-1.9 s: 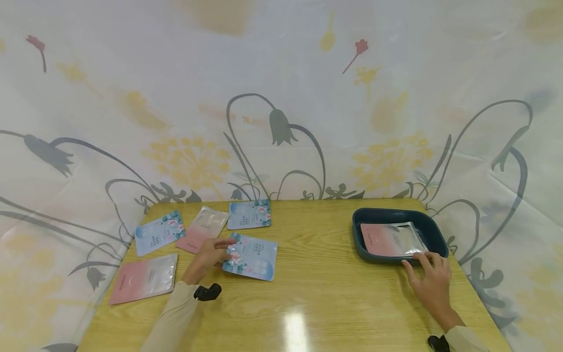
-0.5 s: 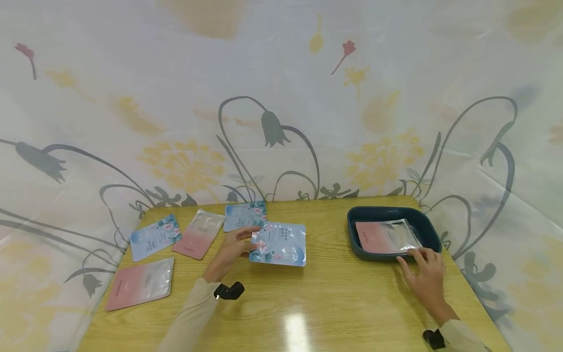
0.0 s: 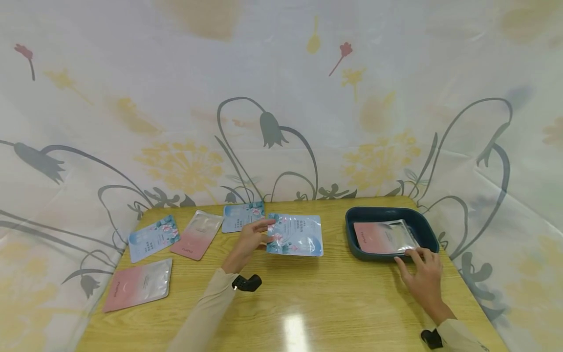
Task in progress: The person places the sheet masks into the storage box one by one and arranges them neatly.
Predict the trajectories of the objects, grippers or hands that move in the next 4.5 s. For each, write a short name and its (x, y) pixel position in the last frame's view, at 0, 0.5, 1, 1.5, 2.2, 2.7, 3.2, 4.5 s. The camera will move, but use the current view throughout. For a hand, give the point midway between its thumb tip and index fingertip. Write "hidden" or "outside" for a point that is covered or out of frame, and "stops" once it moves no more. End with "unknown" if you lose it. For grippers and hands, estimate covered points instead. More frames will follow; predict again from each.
blue floral sheet mask: (295, 235) (311, 230) (323, 231) (331, 230) (346, 228) (359, 226) (372, 226) (384, 233)
left hand: (278, 228) (293, 223) (306, 224) (313, 222) (329, 220) (341, 218) (354, 219) (368, 227)

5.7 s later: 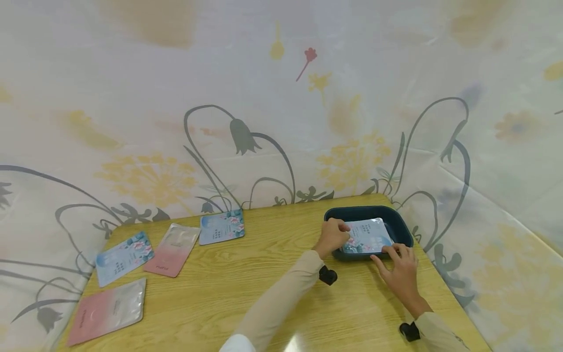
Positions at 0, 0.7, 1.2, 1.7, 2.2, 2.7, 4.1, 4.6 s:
left hand: (350, 232) (324, 225) (289, 215) (252, 209) (226, 212) (213, 219) (205, 234) (212, 232)

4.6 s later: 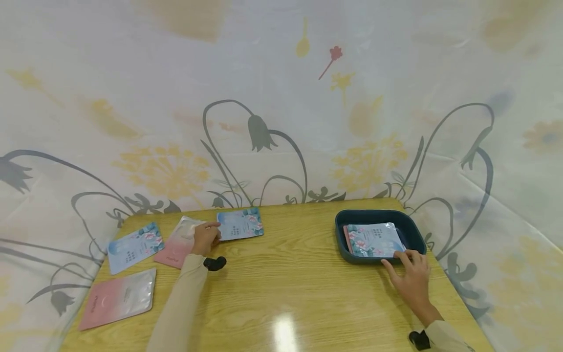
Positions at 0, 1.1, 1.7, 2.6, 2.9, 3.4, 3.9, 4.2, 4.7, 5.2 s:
blue floral sheet mask: (240, 224) (254, 225) (260, 222) (285, 217) (292, 217) (304, 219) (313, 220) (320, 219) (329, 224) (349, 225)
left hand: (222, 227) (237, 225) (243, 222) (266, 215) (273, 214) (284, 216) (294, 217) (301, 216) (316, 215) (334, 216)

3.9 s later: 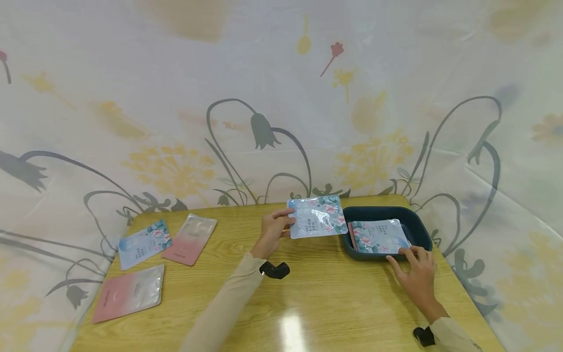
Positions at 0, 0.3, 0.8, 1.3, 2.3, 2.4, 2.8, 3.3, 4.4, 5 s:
blue floral sheet mask: (317, 217) (324, 216) (333, 220) (352, 222) (377, 229) (378, 230) (381, 235) stops
left hand: (297, 214) (305, 213) (320, 212) (338, 213) (367, 220) (368, 222) (368, 229) (365, 232) (372, 238) (358, 240)

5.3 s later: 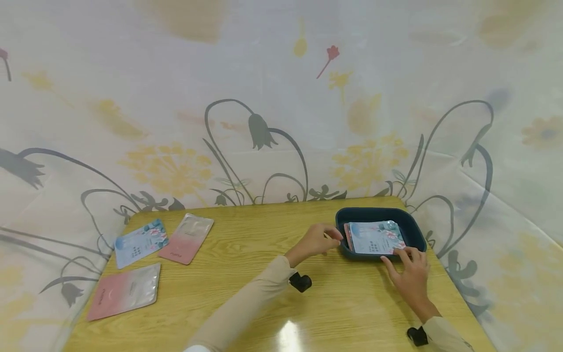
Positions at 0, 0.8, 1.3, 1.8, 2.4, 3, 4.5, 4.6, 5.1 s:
left hand: (342, 241) (319, 241) (292, 241) (253, 236) (207, 239) (173, 246) (175, 250) stops

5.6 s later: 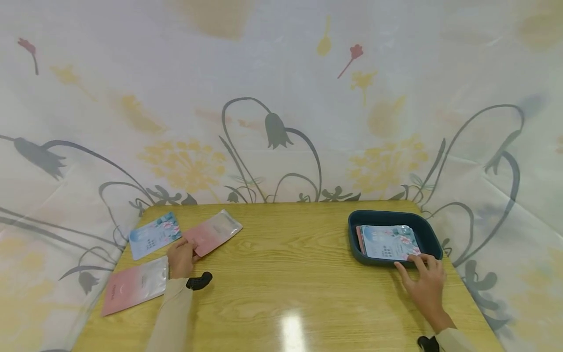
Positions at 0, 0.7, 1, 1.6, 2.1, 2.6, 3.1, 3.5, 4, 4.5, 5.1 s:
pink and silver sheet mask: (213, 233) (222, 229) (228, 228) (245, 228) (263, 228) (278, 226) (295, 223) (307, 222) (314, 221) (328, 221) (345, 223)
left hand: (197, 239) (205, 235) (210, 233) (226, 232) (243, 231) (257, 228) (273, 223) (284, 221) (292, 219) (304, 219) (321, 220)

